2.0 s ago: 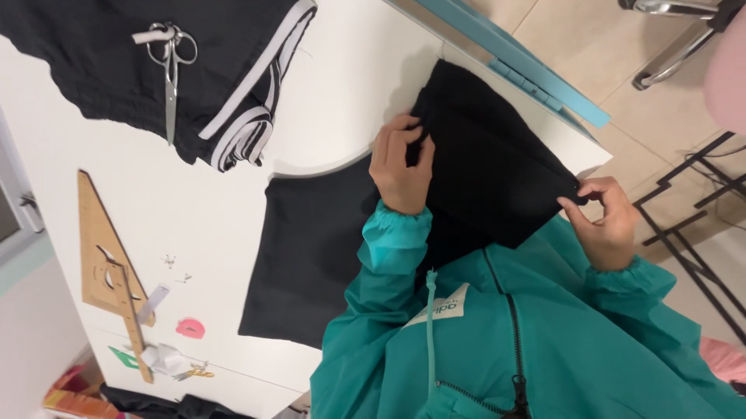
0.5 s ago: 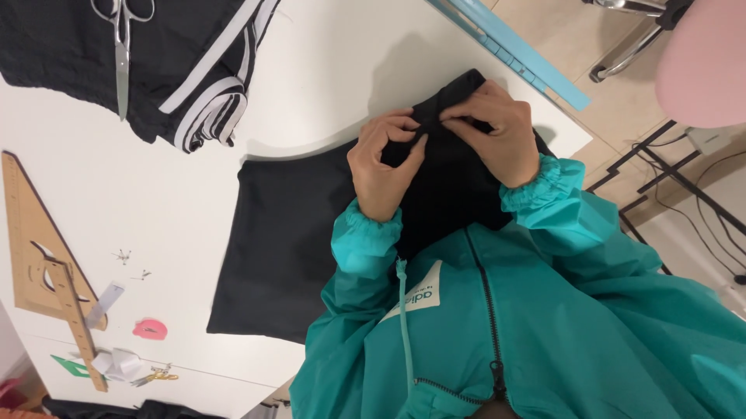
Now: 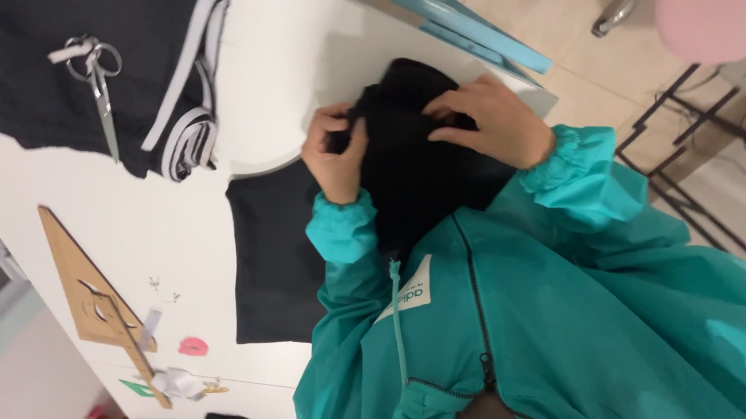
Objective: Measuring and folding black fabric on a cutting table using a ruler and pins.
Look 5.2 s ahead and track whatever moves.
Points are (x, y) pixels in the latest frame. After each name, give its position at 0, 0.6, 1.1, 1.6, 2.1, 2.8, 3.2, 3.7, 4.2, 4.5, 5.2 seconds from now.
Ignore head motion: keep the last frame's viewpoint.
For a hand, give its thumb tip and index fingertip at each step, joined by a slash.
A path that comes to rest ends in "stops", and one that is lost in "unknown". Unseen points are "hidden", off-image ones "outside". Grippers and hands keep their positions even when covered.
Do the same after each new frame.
long black fabric strip: (414, 140) (430, 144) (427, 134) (420, 141) (442, 143) stops
left hand: (362, 120)/(345, 126) (335, 106)/(322, 122) (320, 102)/(308, 118) (323, 98)/(312, 110) (353, 82)/(342, 90) (351, 96)/(342, 106) (357, 99)/(350, 109) (356, 97)/(347, 101) stops
right hand: (439, 132)/(434, 109) (525, 162)/(537, 146) (516, 148)/(523, 128) (515, 148)/(521, 130) (529, 151)/(537, 130) (525, 153)/(529, 130) stops

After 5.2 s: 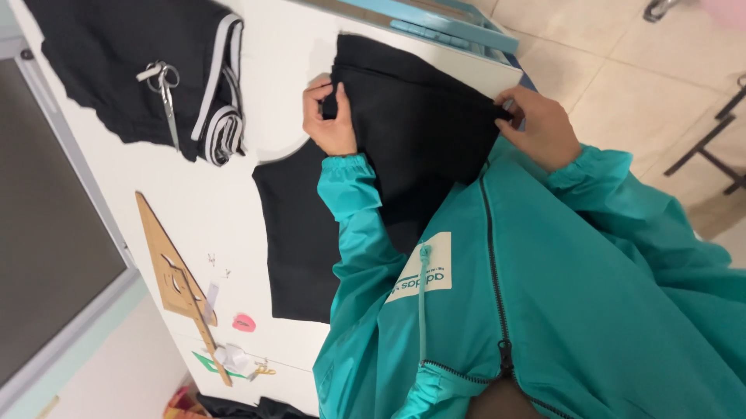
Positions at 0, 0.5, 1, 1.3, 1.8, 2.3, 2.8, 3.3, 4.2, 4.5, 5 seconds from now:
long black fabric strip: (417, 122) (418, 121) (415, 122) (415, 120) (414, 116) (416, 119) (412, 118) (415, 118) (413, 107) (411, 101) (415, 100)
left hand: (341, 86)/(333, 91) (342, 86)/(333, 91) (339, 87)/(331, 93) (336, 84)/(330, 91) (334, 83)/(328, 84) (336, 93)/(330, 88) (330, 82)/(320, 78) (334, 76)/(322, 68) (337, 46)/(322, 36) (339, 46)/(321, 37) (341, 41)/(328, 36)
right hand: (499, 126)/(500, 104) (500, 125)/(500, 103) (498, 125)/(498, 104) (499, 125)/(498, 103) (502, 125)/(504, 103) (499, 122)/(493, 108) (496, 125)/(504, 111) (497, 128)/(505, 110) (490, 130)/(506, 116) (487, 138)/(503, 125) (497, 121)/(506, 98)

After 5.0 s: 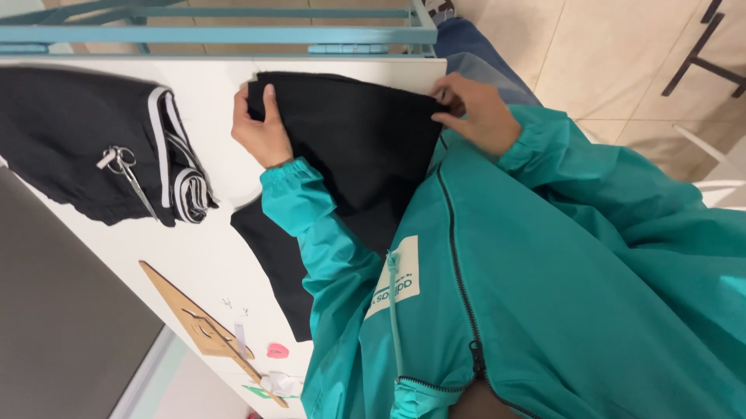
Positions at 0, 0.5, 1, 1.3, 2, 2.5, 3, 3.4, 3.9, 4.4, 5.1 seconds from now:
long black fabric strip: (353, 122) (347, 129) (347, 123) (345, 114) (349, 94) (366, 70) (378, 57) (446, 32) outside (359, 131) (375, 118)
left hand: (268, 87)/(255, 86) (268, 90)/(254, 87) (263, 90)/(248, 91) (262, 90)/(247, 91) (265, 88)/(250, 87) (252, 93)/(245, 87) (267, 149)/(257, 148) (392, 177)/(394, 169) (264, 104)/(241, 102) (253, 350)/(255, 345) (348, 290)/(328, 293)
right hand: (436, 121)/(437, 98) (426, 123)/(433, 101) (408, 155)/(410, 123) (416, 133)/(424, 105) (430, 127)/(450, 116) (427, 122)/(446, 121) (420, 121)/(424, 99) (427, 121)/(420, 108) (691, 64)/(723, 16) (420, 65)/(452, 33) (347, 290)/(320, 298)

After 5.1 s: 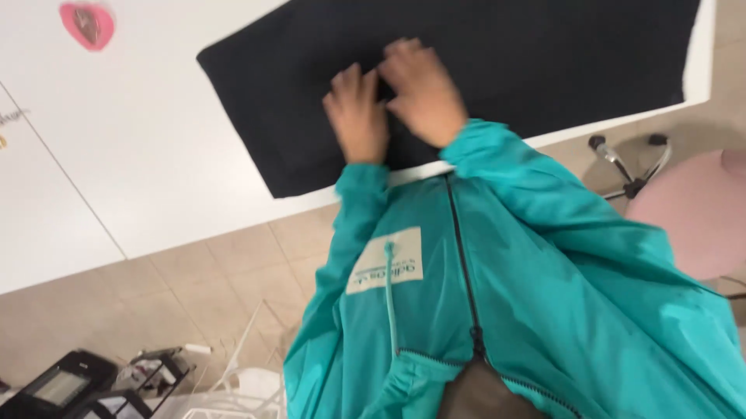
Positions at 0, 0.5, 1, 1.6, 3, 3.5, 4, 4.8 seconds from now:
long black fabric strip: (490, 81) (446, 92) stops
long wooden ruler: hidden hidden hidden hidden outside hidden hidden (479, 65)
left hand: (373, 105)/(362, 76) (320, 108)/(297, 82) (296, 113)/(274, 90) (256, 117)/(228, 99) (235, 135)/(218, 115) (211, 142)/(196, 122) (318, 121)/(291, 94) (247, 159)/(233, 145)
right hand: (405, 99)/(400, 57) (494, 43)/(502, 17) unknown

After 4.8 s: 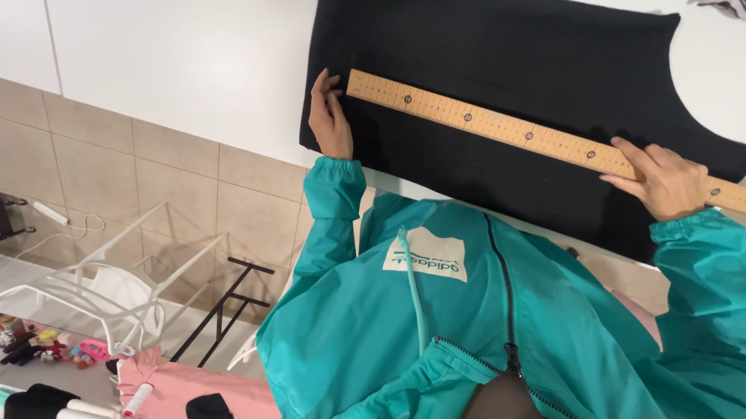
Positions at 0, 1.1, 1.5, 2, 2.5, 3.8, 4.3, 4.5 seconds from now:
long wooden ruler: (571, 149) (565, 143) (576, 150) (600, 152) (590, 149) (594, 148) (576, 124) (571, 117)
left hand: (332, 92)/(326, 68) (364, 99)/(352, 77) (367, 97)/(360, 78) (364, 94)/(356, 75) (361, 91)/(353, 74) (364, 90)/(355, 73) (366, 93)/(345, 71) (381, 106)/(366, 92)
right hand: (604, 181)/(624, 144) (594, 172)/(609, 135) (591, 170)/(609, 133) (609, 171)/(649, 137) (659, 186)/(691, 166) (662, 182)/(690, 169) (672, 174)/(690, 164) unknown

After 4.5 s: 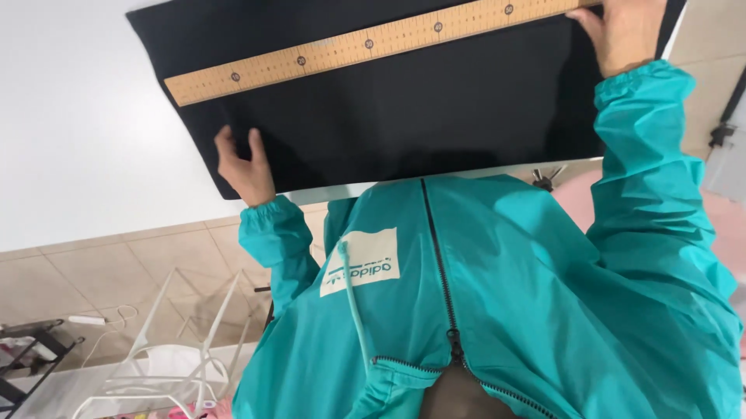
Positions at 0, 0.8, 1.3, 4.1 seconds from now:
long black fabric strip: (420, 105) (457, 87) (452, 84) hidden
long wooden ruler: (451, 29) (378, 22) (378, 22) (48, 233)
left hand: (245, 134)/(223, 128) (395, 101)/(384, 70) (393, 96)/(367, 61) unknown

